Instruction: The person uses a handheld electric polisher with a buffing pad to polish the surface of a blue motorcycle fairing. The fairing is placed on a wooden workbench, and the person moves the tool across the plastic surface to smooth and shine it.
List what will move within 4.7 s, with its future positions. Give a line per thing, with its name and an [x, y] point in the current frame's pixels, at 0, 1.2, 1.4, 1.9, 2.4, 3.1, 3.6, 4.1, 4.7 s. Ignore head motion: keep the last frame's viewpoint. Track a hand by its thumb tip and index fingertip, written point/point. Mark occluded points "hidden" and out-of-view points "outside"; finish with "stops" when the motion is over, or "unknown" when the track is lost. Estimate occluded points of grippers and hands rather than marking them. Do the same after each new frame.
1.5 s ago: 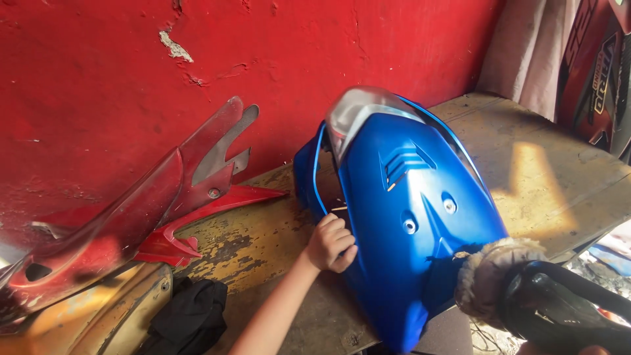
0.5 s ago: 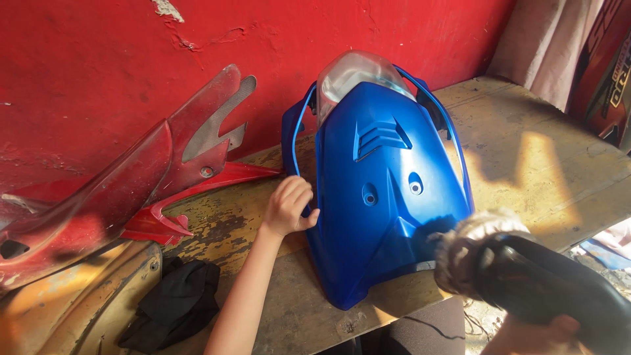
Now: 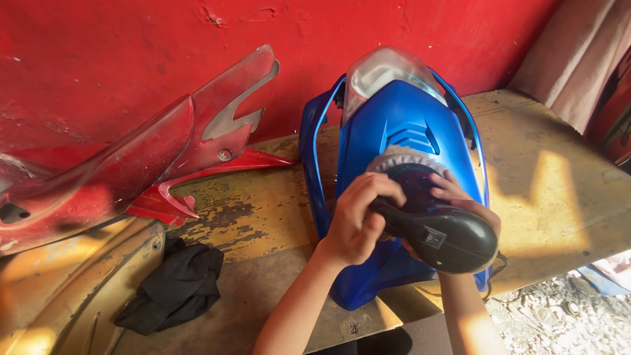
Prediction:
black electric polisher with buffing pad: [424, 210] [380, 216] [349, 206] [342, 220] [349, 244] [360, 275] [369, 287] [367, 306] [370, 291]
left hand: [378, 214]/[394, 204] [309, 202]/[327, 218] [277, 197]/[301, 211] [271, 214]/[294, 230] [277, 239]/[301, 256] [289, 275]/[307, 290] [308, 294]/[321, 301] [307, 330]/[324, 331] [304, 321]/[316, 320]
right hand: [436, 210]/[441, 201] [369, 230]/[386, 195] [343, 222]/[355, 189] [339, 233]/[346, 206] [346, 255]/[355, 231] [363, 284]/[360, 261] [378, 294]/[376, 282] [377, 331]/[379, 332] [374, 325]/[384, 331]

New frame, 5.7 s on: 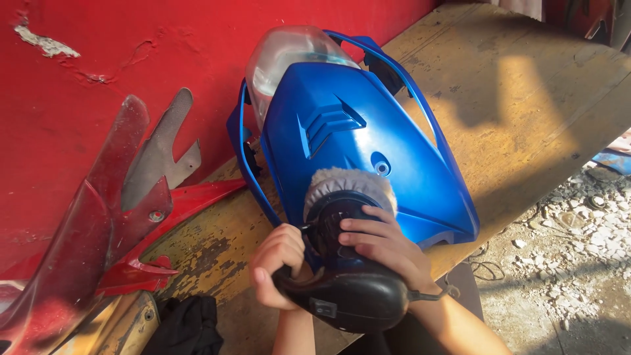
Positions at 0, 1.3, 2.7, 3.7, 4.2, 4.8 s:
black electric polisher with buffing pad: [347, 256] [405, 205] [407, 230] [458, 203] [480, 209] [517, 222]
left hand: [266, 268]/[297, 270] [358, 201]/[362, 212] [344, 222]/[350, 237] [440, 190]/[424, 196] [467, 197]/[452, 201] [534, 215]/[510, 215]
right hand: [361, 264]/[363, 245] [426, 209]/[444, 196] [419, 229]/[424, 218] [432, 215]/[498, 193] [456, 217]/[509, 198] [498, 236]/[539, 217]

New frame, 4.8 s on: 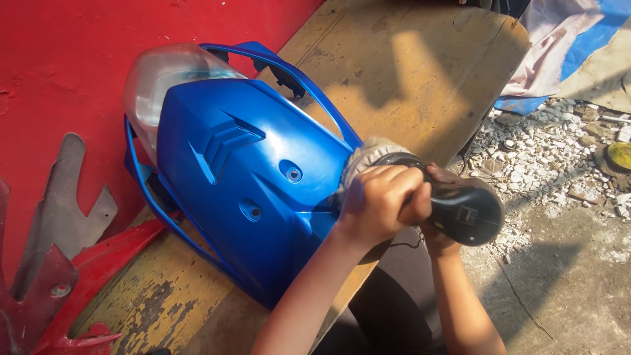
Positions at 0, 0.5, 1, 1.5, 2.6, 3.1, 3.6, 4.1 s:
black electric polisher with buffing pad: [426, 192] [442, 198] [439, 200] [405, 195] [356, 178] [321, 181] [271, 209] [274, 263]
left hand: [430, 185]/[414, 189] [449, 188]/[433, 192] [449, 188]/[436, 190] [390, 184]/[382, 188] [316, 157]/[327, 156] [251, 158]/[278, 168] [182, 214]/[229, 215] [185, 298]/[239, 283]
right hand: [417, 208]/[448, 180] [436, 199]/[464, 186] [433, 214]/[475, 187] [397, 212]/[423, 171] [351, 192]/[377, 147] [315, 199]/[357, 141] [264, 232]/[287, 171] [296, 251]/[305, 231]

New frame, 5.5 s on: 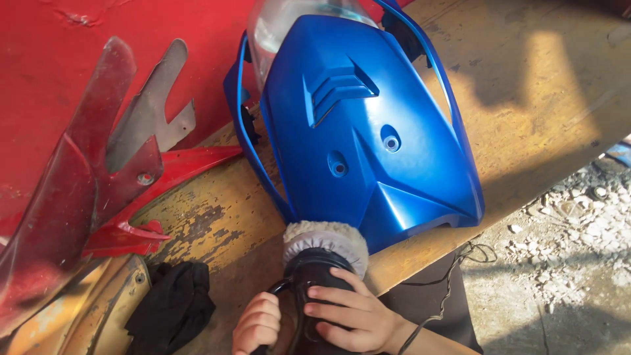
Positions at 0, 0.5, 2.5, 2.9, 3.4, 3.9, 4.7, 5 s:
black electric polisher with buffing pad: [315, 291] [315, 286] [562, 274] [434, 259] [400, 275] [414, 275] [388, 295] [388, 294]
blue motorcycle fairing with headlight: [355, 126] [355, 126] [345, 141] stops
left hand: outside/[274, 340] [229, 339]/[264, 332] [318, 245]/[326, 233] [331, 314]/[364, 219] [342, 291]/[349, 268] [375, 329]/[366, 298] [361, 354]/[351, 339] outside/[367, 344]
right hand: [327, 327]/[329, 329] [315, 322]/[311, 323] [598, 332]/[624, 276] [430, 271]/[486, 242] [435, 291]/[439, 267] [447, 301]/[453, 284] [425, 342]/[428, 340] [435, 341]/[435, 336]

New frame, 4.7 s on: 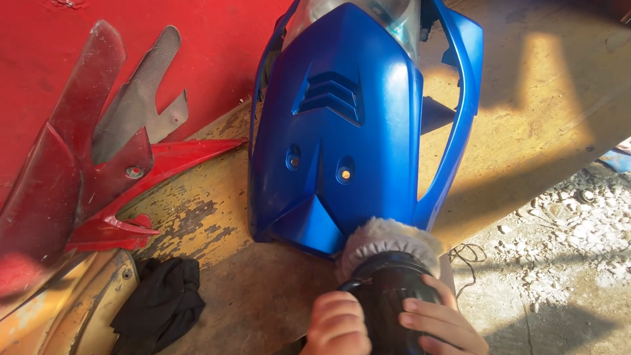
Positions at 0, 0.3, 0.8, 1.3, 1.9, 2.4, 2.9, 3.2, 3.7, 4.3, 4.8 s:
black electric polisher with buffing pad: [389, 296] [389, 295] [415, 289] [440, 284] [488, 266] [494, 249] [443, 220] [446, 216] [411, 192] [335, 166] [312, 178]
left hand: outside/[354, 341] outside/[370, 346] [399, 354]/[396, 341] [424, 341]/[424, 335] [522, 319]/[482, 305] [509, 287]/[475, 274] [418, 237]/[403, 236] [403, 232]/[393, 234] [344, 195]/[347, 204] [256, 165]/[290, 173] [228, 182]/[268, 189]
right hand: [426, 342]/[430, 340] [435, 341]/[437, 336] [465, 340]/[465, 326] [499, 330]/[496, 314] [520, 308]/[537, 276] [502, 282]/[545, 258] [449, 243]/[490, 214] [480, 226]/[495, 209] [461, 185]/[452, 179] [341, 175]/[350, 139] [312, 195]/[313, 152]

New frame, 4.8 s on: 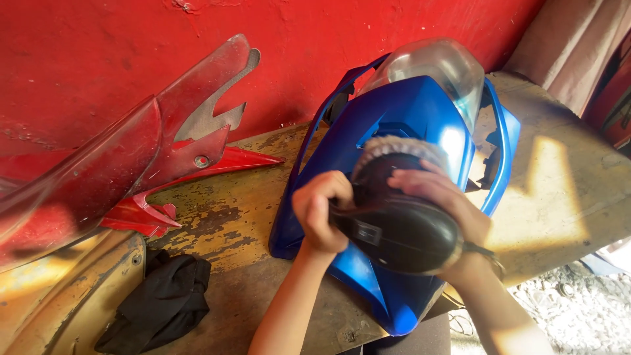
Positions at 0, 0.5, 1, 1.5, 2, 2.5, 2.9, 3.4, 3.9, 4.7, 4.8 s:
black electric polisher with buffing pad: [399, 209] [420, 206] [470, 186] [493, 174] [499, 156] [489, 131] [473, 106] [453, 86] [422, 67] [401, 77] [378, 71]
left hand: [329, 192]/[342, 207] [353, 189]/[358, 206] [403, 155]/[398, 173] [440, 139]/[430, 160] [464, 103]/[461, 124] [458, 72]/[455, 103] [440, 48]/[447, 80] [408, 27]/[418, 57] [374, 12]/[396, 36] [342, 30]/[366, 63] [322, 30]/[348, 59]
right hand: [389, 224]/[408, 187] [413, 220]/[436, 190] [440, 203]/[484, 161] [461, 197]/[523, 153] [462, 177]/[538, 129] [466, 150]/[529, 105] [457, 120]/[488, 84] [435, 98]/[477, 52] [404, 81]/[450, 30] [377, 89]/[412, 29] [359, 85]/[391, 25]

